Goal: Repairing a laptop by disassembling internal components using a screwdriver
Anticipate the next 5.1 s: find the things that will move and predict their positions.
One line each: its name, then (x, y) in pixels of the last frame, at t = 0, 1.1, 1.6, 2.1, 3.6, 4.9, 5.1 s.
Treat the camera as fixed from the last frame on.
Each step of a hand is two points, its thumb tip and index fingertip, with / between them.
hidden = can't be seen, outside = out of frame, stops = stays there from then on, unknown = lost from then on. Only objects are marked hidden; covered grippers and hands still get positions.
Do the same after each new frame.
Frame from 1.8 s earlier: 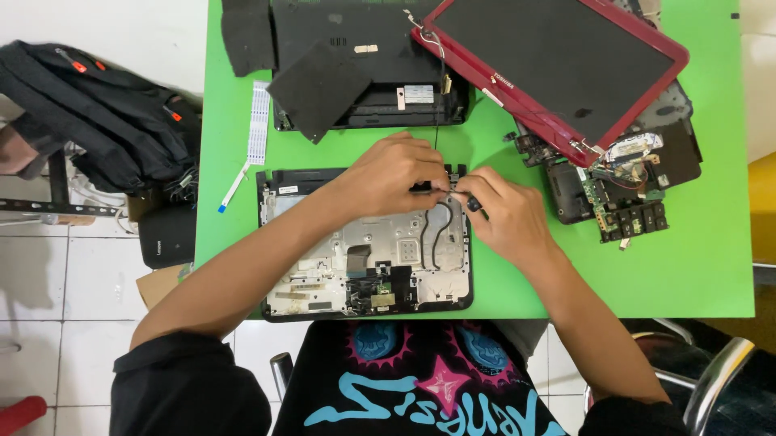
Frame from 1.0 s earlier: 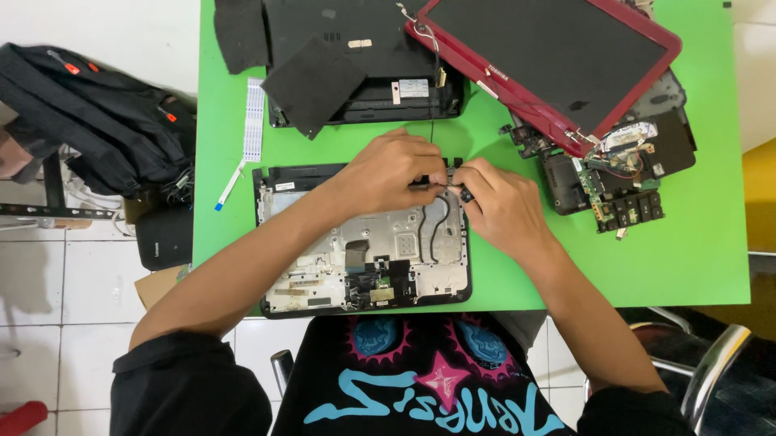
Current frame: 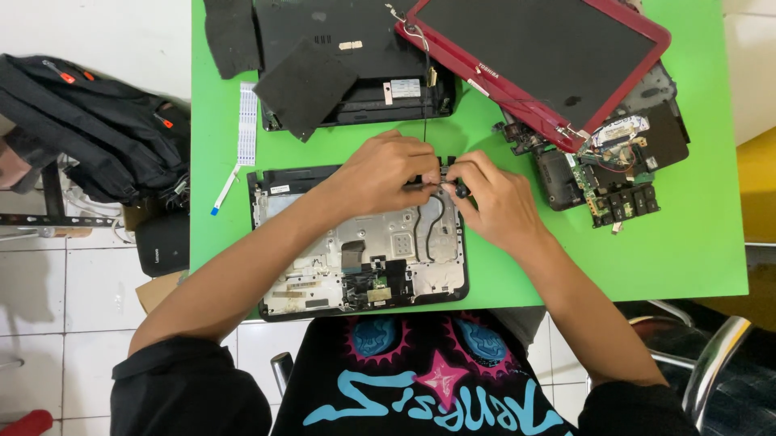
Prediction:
laptop palmrest chassis with metal plate: (359, 240) (392, 224) (386, 229) (363, 243) (388, 217) (395, 213) (392, 211)
orange and black screwdriver: (461, 190) (487, 193) (468, 207) (463, 245) (427, 215) (426, 204) (441, 192)
left hand: (431, 188)/(422, 183) (403, 202)/(416, 169) (389, 198)/(404, 166) (322, 195)/(313, 196) (331, 180)/(350, 172) (314, 219)/(316, 193) (310, 214)/(314, 191)
right hand: (453, 184)/(451, 178) (471, 169)/(468, 165) (454, 189)/(448, 159) (450, 227)/(437, 217) (420, 195)/(408, 189) (436, 191)/(414, 186) (438, 181)/(429, 169)

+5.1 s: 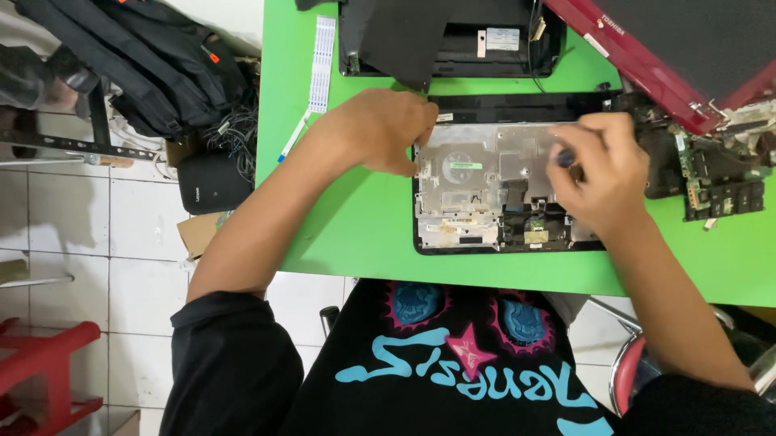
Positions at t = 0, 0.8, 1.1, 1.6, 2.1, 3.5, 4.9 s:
orange and black screwdriver: (566, 159) (466, 74) (448, 85) (443, 89) (443, 90) (449, 95) (437, 101)
left hand: (410, 168)/(416, 144) (406, 134)/(382, 143) (403, 135)/(383, 143) (395, 107)/(399, 112) (398, 105)/(405, 104) (432, 105)/(435, 94) (440, 86)/(475, 83)
right hand: (564, 146)/(558, 132) (436, 97)/(445, 79) (425, 108)/(428, 93) (424, 112)/(424, 99) (423, 115)/(422, 100) (427, 124)/(435, 123) (431, 120)/(425, 99)

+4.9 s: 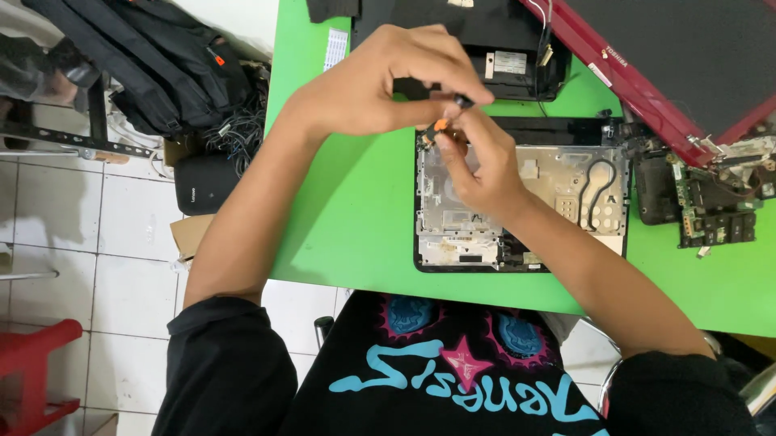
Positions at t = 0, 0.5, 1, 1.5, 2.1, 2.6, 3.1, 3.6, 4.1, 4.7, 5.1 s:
orange and black screwdriver: (447, 117) (455, 107) (447, 117) (453, 107) (472, 103) (466, 101) (472, 98) (493, 93) (493, 92) (480, 105) (471, 105)
black square plastic sheet: (422, 36) (422, 36) (422, 36) (422, 36) (422, 36) (422, 36) (422, 36) (435, 42) (449, 47) (440, 41) (443, 31)
left hand: (453, 104)/(489, 104) (484, 130)/(493, 109) (474, 119)/(460, 97) (460, 96)/(494, 99) (511, 107)/(477, 90) (503, 84)/(504, 70) (500, 81)/(510, 63) (493, 56)/(462, 77) (463, 101)/(475, 40) (459, 103)/(465, 60) (463, 117)/(478, 71)
right hand: (441, 136)/(435, 115) (440, 132)/(446, 114) (438, 142)/(436, 140) (446, 123)/(450, 109) (446, 130)/(467, 100) (462, 122)/(463, 97) (467, 120)/(478, 89) (482, 108)/(506, 70) (486, 100)/(506, 60) (474, 119)/(484, 77) (458, 123)/(466, 88)

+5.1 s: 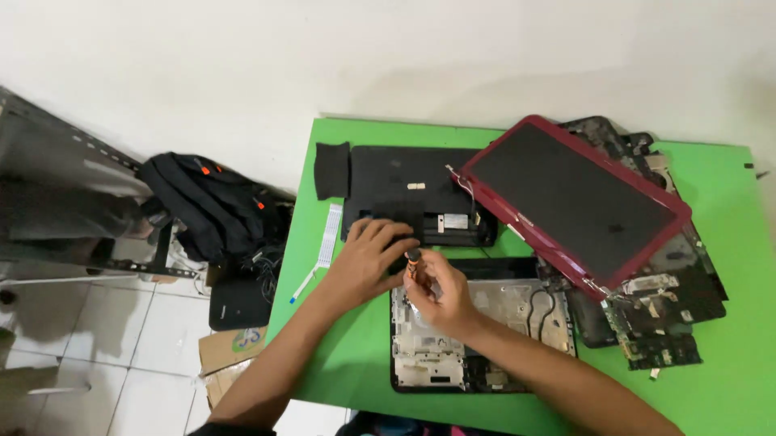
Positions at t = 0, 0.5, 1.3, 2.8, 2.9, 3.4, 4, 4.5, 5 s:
orange and black screwdriver: (412, 268) (414, 277) (421, 271) (441, 251) (439, 252) (436, 250) (435, 255) stops
small metal hinge bracket: hidden hidden hidden (408, 270) (406, 271) (376, 294) (341, 319) hidden hidden
left hand: (410, 273)/(416, 245) (402, 253)/(404, 227) (409, 264)/(418, 257) (409, 276)/(414, 258) (408, 275)/(414, 260) (364, 288)/(362, 286) (387, 283)/(385, 269) (403, 290)/(407, 270) (397, 281)/(400, 265)
right hand: (405, 279)/(408, 257) (408, 288)/(410, 266) (417, 278)/(415, 258) (452, 249)/(456, 245) (451, 249)/(454, 245) (452, 245)/(455, 246) (450, 247)/(451, 246) (447, 249)/(448, 244) (431, 255)/(431, 247)

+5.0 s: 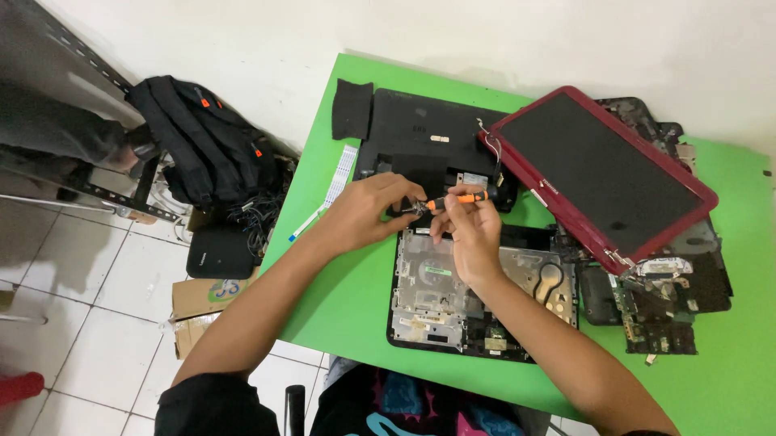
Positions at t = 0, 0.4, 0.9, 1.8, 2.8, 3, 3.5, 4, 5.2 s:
left hand: (414, 218)/(421, 200) (412, 214)/(424, 194) (423, 217)/(426, 194) (419, 215)/(417, 205) (420, 211)/(425, 190) (421, 206)/(429, 189) (421, 204)/(428, 189) (417, 207)/(423, 186) (414, 198)/(414, 179)
right hand: (451, 199)/(451, 192) (446, 204)/(448, 195) (442, 205)/(446, 196) (437, 206)/(442, 200) (461, 195)/(453, 194) (466, 196)/(452, 187) stops

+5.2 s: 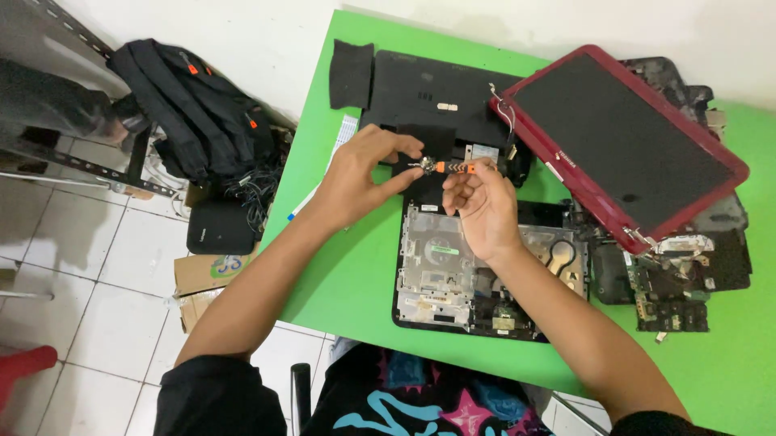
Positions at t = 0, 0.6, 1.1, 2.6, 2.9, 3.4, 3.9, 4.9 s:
orange and black screwdriver: (455, 167) (457, 168) (456, 169) (458, 170) (460, 168) (460, 186) (488, 157) (524, 211)
left hand: (420, 173)/(420, 152) (419, 168)/(426, 161) (415, 167)/(420, 165) (425, 174)/(435, 170) (426, 179)/(435, 170) (416, 192)/(420, 186) (422, 201)/(431, 193) (500, 229)/(509, 212)
right hand: (480, 165)/(466, 168) (483, 166)/(467, 163) (483, 167)/(466, 163) (486, 164)/(467, 165) (490, 159)/(468, 160) (474, 168)/(454, 178) (484, 165)/(484, 154) (527, 221)/(528, 205)

